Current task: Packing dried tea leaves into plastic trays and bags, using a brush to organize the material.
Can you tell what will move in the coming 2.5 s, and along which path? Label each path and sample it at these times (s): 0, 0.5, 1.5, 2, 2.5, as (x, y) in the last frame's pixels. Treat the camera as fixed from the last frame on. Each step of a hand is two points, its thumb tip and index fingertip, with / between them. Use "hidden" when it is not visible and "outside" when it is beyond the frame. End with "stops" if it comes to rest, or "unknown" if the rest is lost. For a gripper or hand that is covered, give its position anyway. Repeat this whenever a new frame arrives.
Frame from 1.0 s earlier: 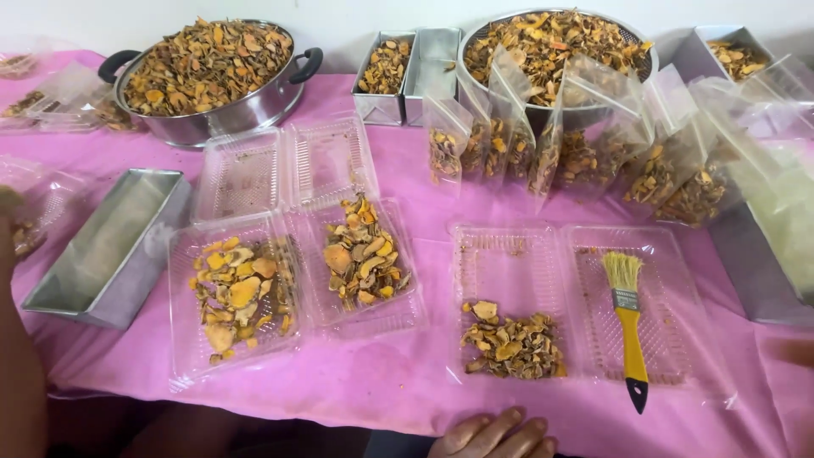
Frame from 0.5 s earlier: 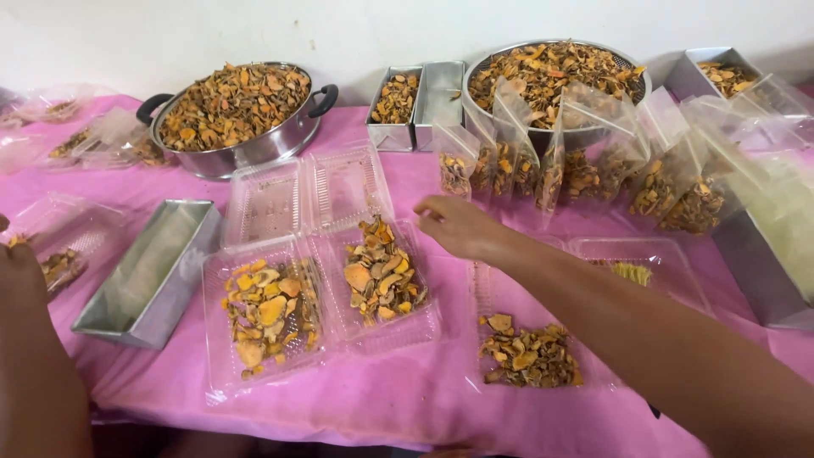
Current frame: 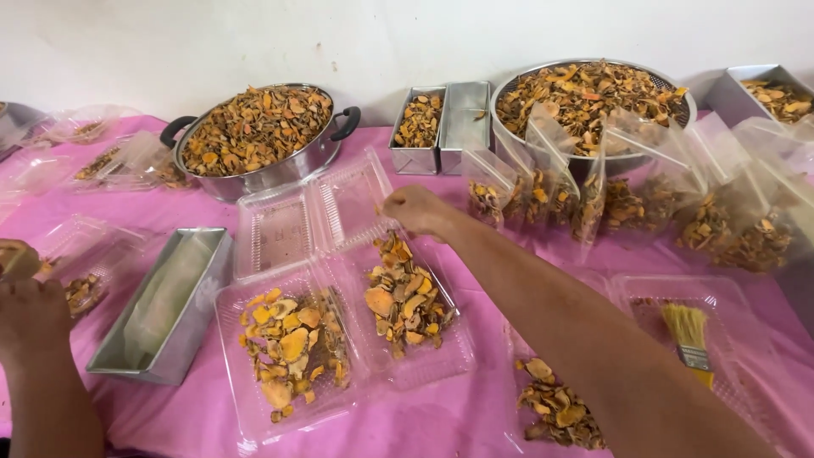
empty clear plastic clamshell tray: (314, 214) (325, 169) (324, 429) (317, 453) outside
left hand: (49, 289)/(45, 289) (39, 267)/(11, 251) (66, 247)/(57, 231) (81, 267)/(88, 253) (55, 281)/(54, 279)
right hand: (380, 208)/(388, 222) (393, 157)/(384, 154) outside/(443, 445) outside outside

